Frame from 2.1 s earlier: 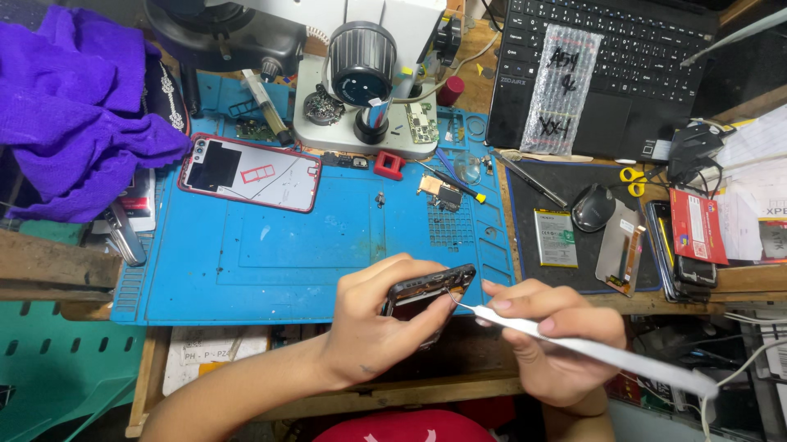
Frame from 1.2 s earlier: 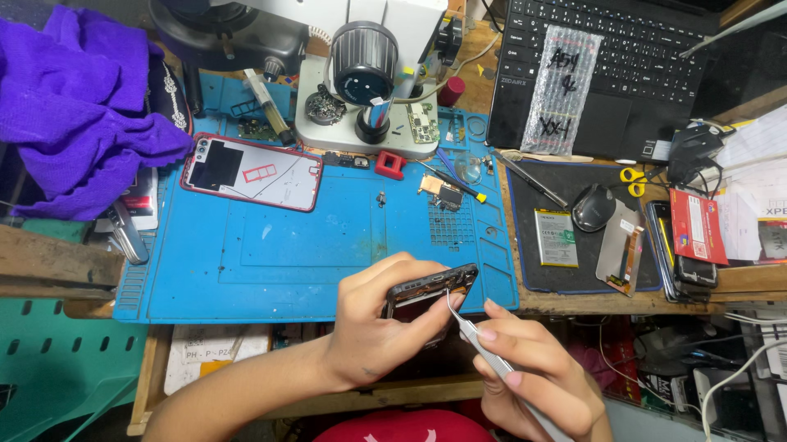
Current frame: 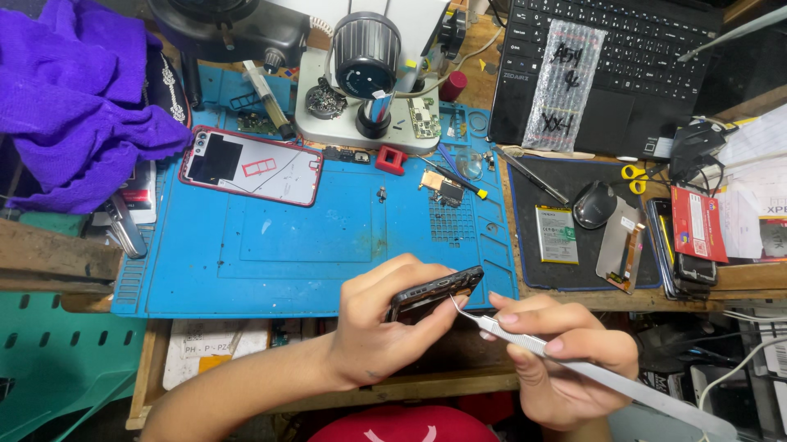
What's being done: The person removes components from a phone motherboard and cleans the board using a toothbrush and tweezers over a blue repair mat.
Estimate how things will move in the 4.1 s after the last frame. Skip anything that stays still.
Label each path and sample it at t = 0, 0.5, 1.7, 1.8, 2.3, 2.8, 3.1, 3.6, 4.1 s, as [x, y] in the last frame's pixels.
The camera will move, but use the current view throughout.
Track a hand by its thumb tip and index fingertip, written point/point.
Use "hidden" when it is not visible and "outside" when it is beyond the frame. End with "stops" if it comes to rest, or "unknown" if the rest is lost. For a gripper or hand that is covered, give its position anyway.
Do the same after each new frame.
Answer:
phone frame with orange flex cable: [435, 300] [436, 300] [434, 296] [434, 297] [435, 298] [435, 297] [435, 298] [449, 308] [448, 314]
curved metal tweezers: [593, 371] [593, 371] [589, 359] [579, 381] [548, 390] [529, 393] [519, 392] [508, 390] [496, 385]
right hand: [518, 346]/[558, 334] [519, 344]/[560, 332] [510, 339]/[557, 328] [503, 347]/[553, 342] [490, 361]/[541, 360] [483, 362]/[534, 368] [476, 365]/[529, 376] [473, 359]/[521, 378] [467, 354]/[507, 378]

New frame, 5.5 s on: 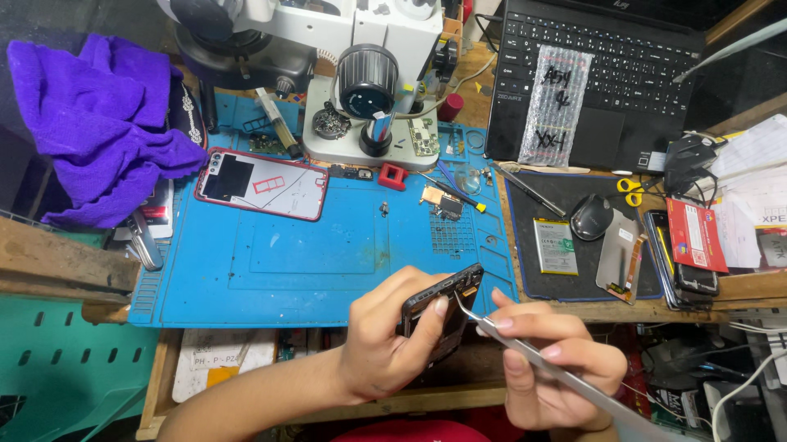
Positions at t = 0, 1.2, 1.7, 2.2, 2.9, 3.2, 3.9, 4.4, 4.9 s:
phone frame with orange flex cable: [446, 319] [438, 346] [439, 348] [439, 347] [436, 344] [436, 341] [434, 334] [432, 325] [417, 284]
curved metal tweezers: [563, 377] [512, 376] [509, 377] [509, 377] [511, 373] [517, 370] [515, 365] [513, 347] [491, 268]
small black circuit board: [464, 287] [454, 281] [457, 283] [459, 282] [455, 276] [454, 271] [453, 266] [447, 257] [426, 218]
left hand: [442, 300]/[450, 280] [437, 291]/[444, 293] [438, 292]/[453, 281] [437, 292]/[455, 280] [435, 286]/[452, 279] [435, 281]/[450, 278] [433, 274]/[447, 271] [427, 263]/[443, 264] [406, 224]/[418, 231]
right hand: [511, 347]/[555, 339] [475, 347]/[481, 341] [473, 346]/[486, 348] [474, 347]/[489, 351] [472, 346]/[496, 351] [475, 337]/[500, 338] [475, 326]/[499, 331] [472, 310]/[497, 315] [450, 249]/[465, 245]

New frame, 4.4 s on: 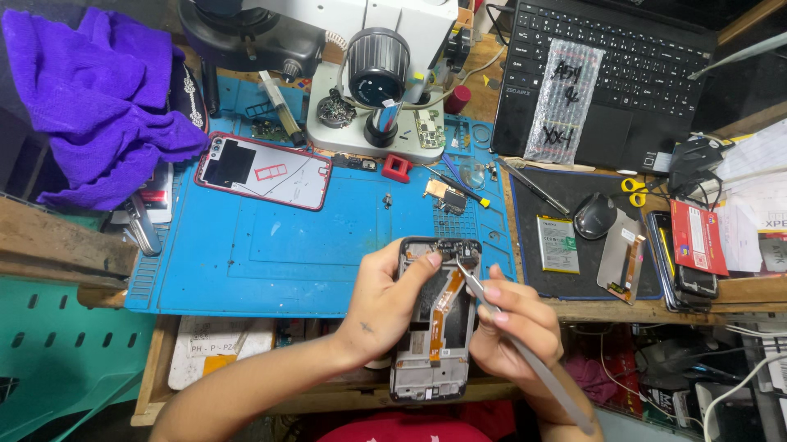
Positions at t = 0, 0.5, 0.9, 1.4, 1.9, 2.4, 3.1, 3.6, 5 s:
phone frame with orange flex cable: [437, 319] [421, 277] [422, 269] [422, 269] [418, 267] [419, 265] [420, 275] [418, 276] [417, 285]
curved metal tweezers: [519, 344] [498, 263] [495, 242] [501, 228] [497, 240] [536, 233] [479, 238] [480, 246] [472, 250]
small black circuit board: [455, 250] [433, 210] [429, 202] [430, 201] [427, 203] [432, 208] [441, 223] [441, 224] [442, 229]
left hand: [434, 255]/[450, 257] [412, 215]/[423, 223] [406, 210]/[418, 216] [408, 210]/[420, 216] [412, 208]/[420, 213] [420, 210]/[425, 217] [422, 219]/[434, 218] [422, 220]/[433, 220] [420, 226]/[429, 231]
right hand: [478, 305]/[504, 311] [457, 243]/[472, 239] [454, 230]/[468, 223] [461, 221]/[475, 212] [457, 232]/[471, 221] [501, 220]/[496, 211] [453, 236]/[450, 208] [443, 239]/[449, 213] [462, 246]/[457, 221]

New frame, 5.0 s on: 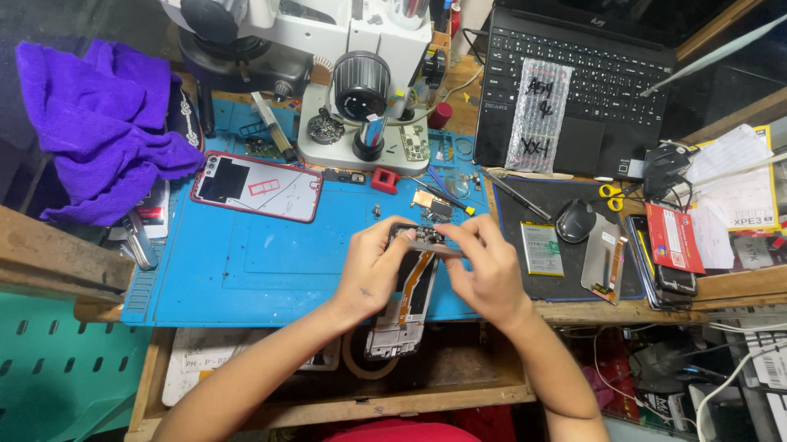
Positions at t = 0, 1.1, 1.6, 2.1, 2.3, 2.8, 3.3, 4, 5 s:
phone frame with orange flex cable: [407, 291] [426, 277] [423, 277] [421, 281] [421, 283] [422, 285] [423, 290] [424, 291] [335, 262]
curved metal tweezers: [457, 254] [461, 318] [458, 321] [457, 313] [454, 314] [456, 319] [459, 324] [461, 332] [554, 277]
small black circuit board: [428, 236] [447, 259] [445, 261] [441, 254] [441, 255] [444, 260] [446, 267] [452, 274] [487, 262]
left hand: [407, 234]/[416, 239] [429, 273]/[437, 248] [428, 274]/[437, 249] [419, 258]/[428, 242] [420, 259]/[431, 245] [422, 262]/[431, 248] [420, 266]/[433, 252] [422, 271]/[433, 257] [354, 208]/[337, 204]
right hand: [447, 251]/[441, 227] [451, 264]/[462, 260] [448, 267]/[458, 264] [441, 263]/[455, 256] [441, 264]/[455, 257] [442, 268]/[456, 260] [443, 272]/[457, 265] [447, 276]/[460, 272] [495, 273]/[494, 277]

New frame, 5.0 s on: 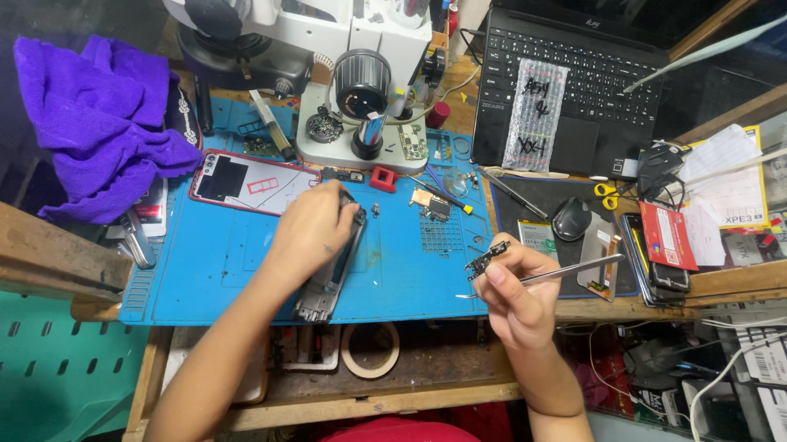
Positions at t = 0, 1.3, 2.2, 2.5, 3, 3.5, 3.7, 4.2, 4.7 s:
phone frame with orange flex cable: [334, 260] [314, 254] stops
curved metal tweezers: [553, 274] [537, 320] [503, 279] [505, 272] [523, 276] [518, 290] [507, 288] [528, 294] [529, 303]
small black circuit board: [487, 259] [464, 272] [451, 246] [451, 247] [463, 247] [461, 256] [465, 261] [477, 266] [474, 268]
left hand: [354, 206]/[336, 202] [421, 290]/[429, 249] [417, 266]/[415, 243] [424, 262]/[418, 245] [436, 271]/[438, 246] [424, 266]/[427, 248] [420, 274]/[429, 246] [428, 286]/[440, 248] [430, 284]/[432, 254]
right hand: [494, 270]/[493, 275] [461, 282]/[478, 287] [447, 254]/[457, 262] [449, 257]/[458, 263] [461, 256]/[469, 263] [454, 265]/[463, 269] [446, 264]/[455, 264] [461, 268]/[469, 275] [458, 270]/[468, 274]

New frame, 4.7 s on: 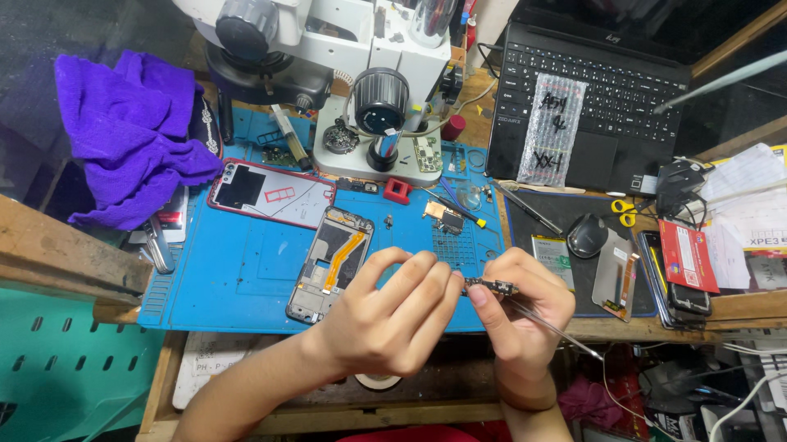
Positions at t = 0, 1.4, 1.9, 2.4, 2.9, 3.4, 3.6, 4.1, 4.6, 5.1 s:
curved metal tweezers: [544, 323] [531, 326] [577, 319] [557, 335] [541, 339] [528, 329] [524, 322] [522, 308] [528, 306] [539, 302]
small black circuit board: [488, 286] [480, 293] [519, 292] [501, 300] [493, 301] [490, 291] [490, 288] [486, 282] [486, 287] [493, 281]
left hand: [445, 300]/[448, 271] [447, 311]/[445, 280] [419, 291]/[415, 278] [450, 326]/[468, 297] [443, 326]/[456, 291] [447, 313]/[452, 282] [450, 306]/[455, 278] [450, 296]/[458, 269] [416, 285]/[408, 268] [432, 316]/[431, 296]
right hand: [472, 287]/[482, 291] [461, 300]/[468, 299] [500, 299]/[502, 300] [480, 309]/[483, 307] [471, 304]/[477, 301] [470, 294]/[476, 297] [470, 293]/[474, 294] [469, 293]/[471, 298] [477, 298]/[476, 303] [477, 289]/[475, 285]

